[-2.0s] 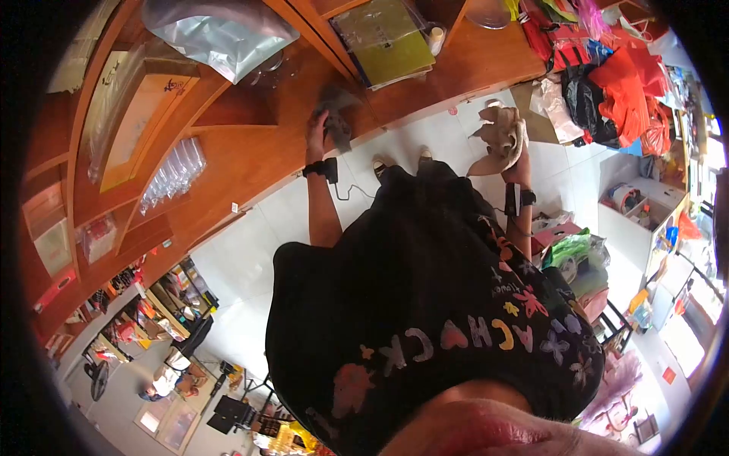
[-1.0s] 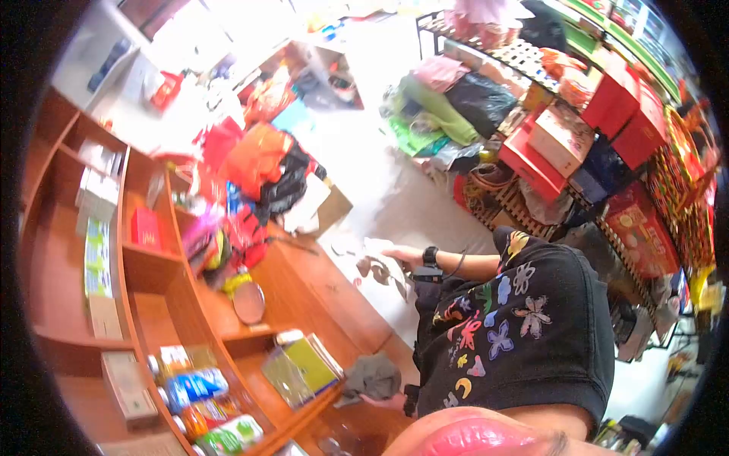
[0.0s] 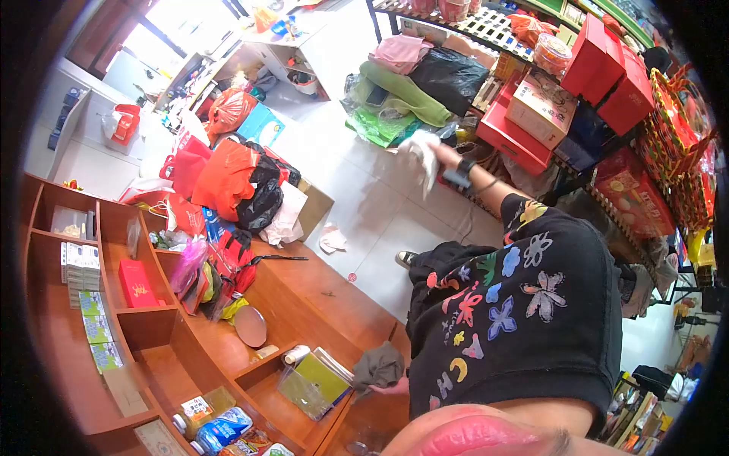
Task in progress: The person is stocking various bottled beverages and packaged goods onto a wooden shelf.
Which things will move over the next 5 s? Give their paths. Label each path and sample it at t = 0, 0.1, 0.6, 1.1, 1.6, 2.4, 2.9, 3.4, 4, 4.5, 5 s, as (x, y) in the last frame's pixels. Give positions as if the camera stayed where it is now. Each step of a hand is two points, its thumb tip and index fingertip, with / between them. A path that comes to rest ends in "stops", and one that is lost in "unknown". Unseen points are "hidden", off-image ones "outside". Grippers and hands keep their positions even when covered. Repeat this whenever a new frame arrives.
dark gray cloth: (378, 367) (377, 367) (374, 367) (356, 374) (365, 393) (384, 410) (345, 407) (333, 376) (286, 322) (285, 303) (262, 333)
off-white cloth: (419, 157) (445, 103) (487, 16) hidden hidden hidden hidden hidden hidden hidden hidden
left hand: (356, 348)/(356, 337) (355, 346)/(355, 337) (358, 349)/(356, 340) (365, 379)/(347, 383) (379, 408)/(376, 402) (380, 447)/(384, 439) (397, 447)/(399, 441) (390, 426)/(393, 421) (340, 403)/(342, 397) (295, 384)/(292, 381) (194, 409)/(180, 421)
right hand: (426, 142)/(421, 148) (451, 87)/(443, 93) (437, 85)/(432, 90) (349, 348)/(344, 336) (347, 392)/(352, 392) (344, 394)/(352, 395) (327, 408)/(331, 411) (320, 383)/(321, 381) (278, 323)/(268, 313) (267, 300)/(270, 298) (251, 316)/(248, 317)

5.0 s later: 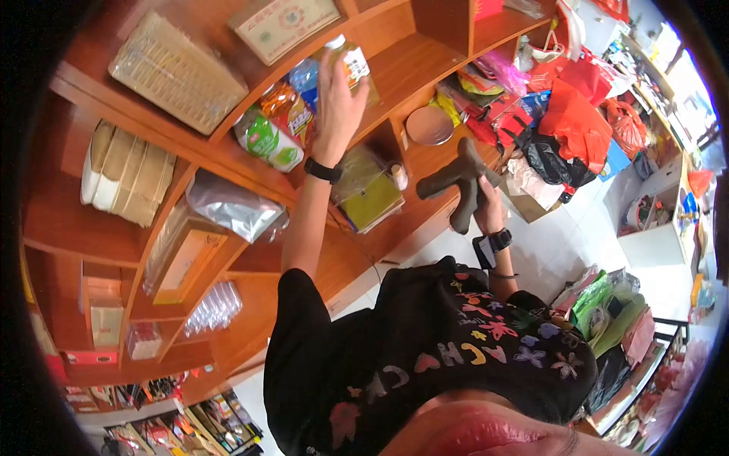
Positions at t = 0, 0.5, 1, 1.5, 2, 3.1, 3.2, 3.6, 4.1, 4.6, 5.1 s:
dark gray cloth: (459, 182) (467, 173) (463, 102) (434, 106) (462, 206) (467, 152) (464, 151) (467, 170) (472, 180) (465, 155) (456, 156)
yellow tea bottle with white cap: (354, 71) (355, 75) (357, 83) (365, 141) (454, 213) (439, 185) (423, 186) (403, 195) (425, 198) (419, 187) (415, 207)
left hand: (370, 78)/(349, 52) (359, 48)/(333, 39) (390, 60)/(368, 52) (406, 120)/(384, 106) (453, 172)/(450, 161) (469, 176)/(433, 165) (450, 180)/(422, 170) (390, 182)/(392, 153) (418, 184)/(413, 175) (445, 180)/(421, 174) (447, 187)/(419, 181)
right hand: (482, 178)/(477, 168) (488, 178)/(479, 162) (495, 110)/(470, 99) (456, 129)/(432, 118) (455, 206)/(447, 218) (469, 161)/(455, 161) (466, 167)/(451, 153) (470, 180)/(457, 178) (460, 180)/(447, 194) (459, 183)/(449, 159) (463, 195)/(446, 166)

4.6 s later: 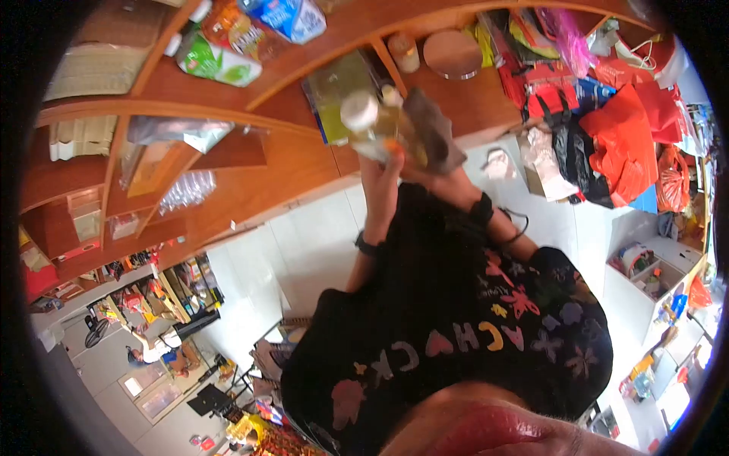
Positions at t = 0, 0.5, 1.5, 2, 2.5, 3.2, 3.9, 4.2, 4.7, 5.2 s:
dark gray cloth: (431, 131) (409, 133) (453, 154) (456, 91) (474, 137) (446, 154) (427, 154) (429, 130) (435, 108) (433, 133)
yellow tea bottle with white cap: (385, 131) (370, 156) (434, 138) (471, 122) (428, 117) (387, 92) (370, 108) (374, 123) (412, 140) (401, 130)
left hand: (394, 151)/(373, 130) (392, 161)/(364, 139) (437, 154)/(418, 103) (451, 162)/(428, 119) (432, 169)/(417, 134) (413, 145)/(376, 109) (407, 140)/(367, 116) (412, 141)/(390, 120) (419, 173)/(391, 124) (399, 148)/(374, 122)
right hand: (401, 168)/(409, 127) (395, 188)/(389, 142) (425, 161)/(431, 118) (459, 147)/(464, 112) (444, 149)/(453, 107) (439, 139)/(424, 128) (422, 148)/(409, 149) (431, 121)/(411, 117) (429, 114)/(413, 106) (401, 147)/(401, 110)

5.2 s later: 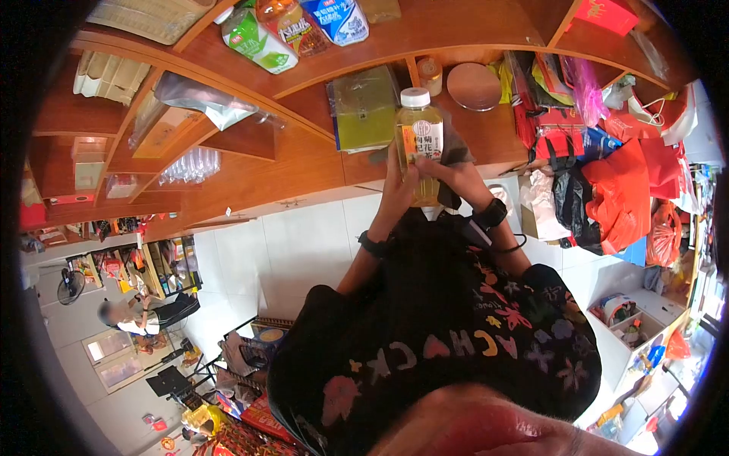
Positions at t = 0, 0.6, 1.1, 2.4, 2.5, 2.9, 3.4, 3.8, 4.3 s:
dark gray cloth: (451, 154) (461, 175) (450, 187) (477, 68) (474, 70) (489, 142) (487, 182) (452, 172) (447, 176)
yellow tea bottle with white cap: (421, 146) (434, 167) (421, 157) (412, 2) (420, 0) (410, 44) (324, 169) (282, 162) (288, 162)
left hand: (415, 162)/(397, 134) (434, 158)/(426, 142) (403, 132)/(410, 126) (418, 7)/outside (426, 3)/outside (417, 58)/(378, 24) (330, 167)/(302, 157) (285, 158)/(269, 156) (282, 161)/(269, 160)
right hand: (421, 160)/(425, 128) (447, 150)/(435, 155) (422, 184)/(427, 153) (460, 57)/(468, 42) (458, 60)/(465, 48) (498, 131)/(499, 123) (493, 166)/(490, 161) (468, 156)/(469, 148) (464, 151)/(462, 151)

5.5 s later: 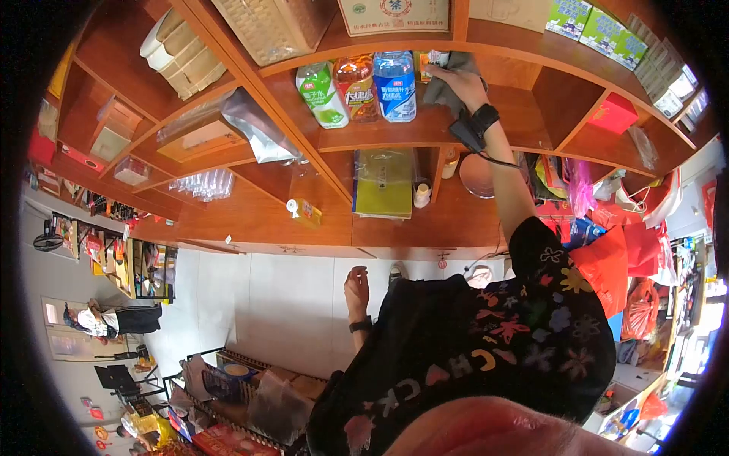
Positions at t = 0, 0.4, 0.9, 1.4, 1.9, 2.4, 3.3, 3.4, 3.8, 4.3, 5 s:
dark gray cloth: (453, 83) (457, 83) (494, 182) (469, 197) (422, 209) (445, 168) (430, 228) (434, 234) (427, 257) (410, 256) (423, 236)
yellow tea bottle with white cap: (431, 66) (433, 70) (460, 170) (440, 181) (396, 169) (405, 196) (407, 219) (410, 223) (403, 210) (392, 207) (390, 216)
left hand: (364, 272)/(365, 268) (378, 248)/(377, 245) (415, 208)/(412, 181) (442, 206)/(437, 187) (406, 207)/(403, 189) (396, 209)/(394, 189) (394, 196)/(404, 194) (399, 198)/(406, 198) (389, 182)/(395, 176) (393, 212)/(371, 184) (402, 225)/(389, 204)
right hand: (432, 71)/(434, 71) (433, 79)/(440, 77) (472, 165)/(466, 147) (449, 191)/(454, 179) (392, 245)/(403, 209) (423, 171)/(414, 168) (414, 209)/(411, 200) (419, 210)/(412, 204) (423, 223)/(403, 223) (419, 220)/(396, 225) (420, 219)/(414, 219)

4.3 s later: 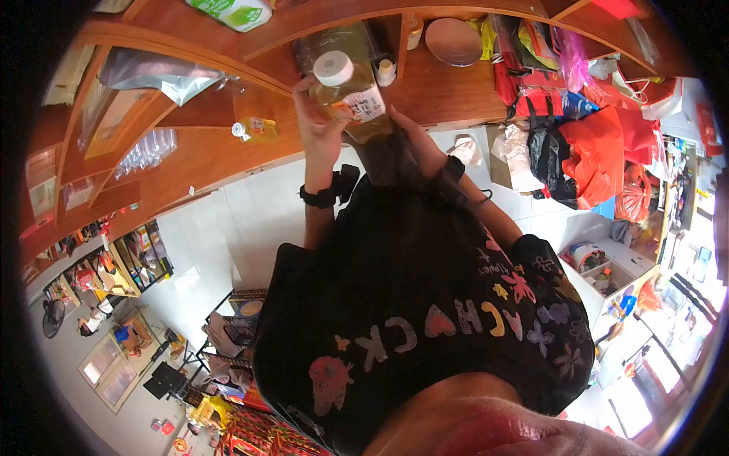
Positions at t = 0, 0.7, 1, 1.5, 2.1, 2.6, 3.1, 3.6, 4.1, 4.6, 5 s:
dark gray cloth: (390, 154) (400, 125) (365, 76) (341, 125) (358, 117) (337, 151) (366, 131) (379, 133) (369, 133) (358, 126) (350, 133)
yellow tea bottle with white cap: (352, 100) (354, 110) (359, 119) (349, 163) (354, 133) (329, 177) (346, 138) (348, 133) (316, 113) (304, 125) (302, 119)
left hand: (355, 107)/(317, 79) (371, 119)/(348, 97) (375, 131)/(356, 110) (357, 143)/(344, 119) (366, 138)/(350, 129) (341, 152)/(336, 126) (360, 140)/(343, 117) (354, 151)/(339, 122) (319, 114)/(306, 99) (297, 118)/(289, 111) (297, 116)/(281, 108)
right hand: (392, 107)/(364, 119) (393, 106)/(385, 106) (369, 116)/(367, 92) (394, 161)/(373, 137) (363, 109)/(369, 92) (363, 152)/(352, 130) (356, 107)/(370, 101) (368, 101)/(357, 100) (371, 109)/(364, 102) (356, 144)/(344, 131) (344, 152)/(336, 129)

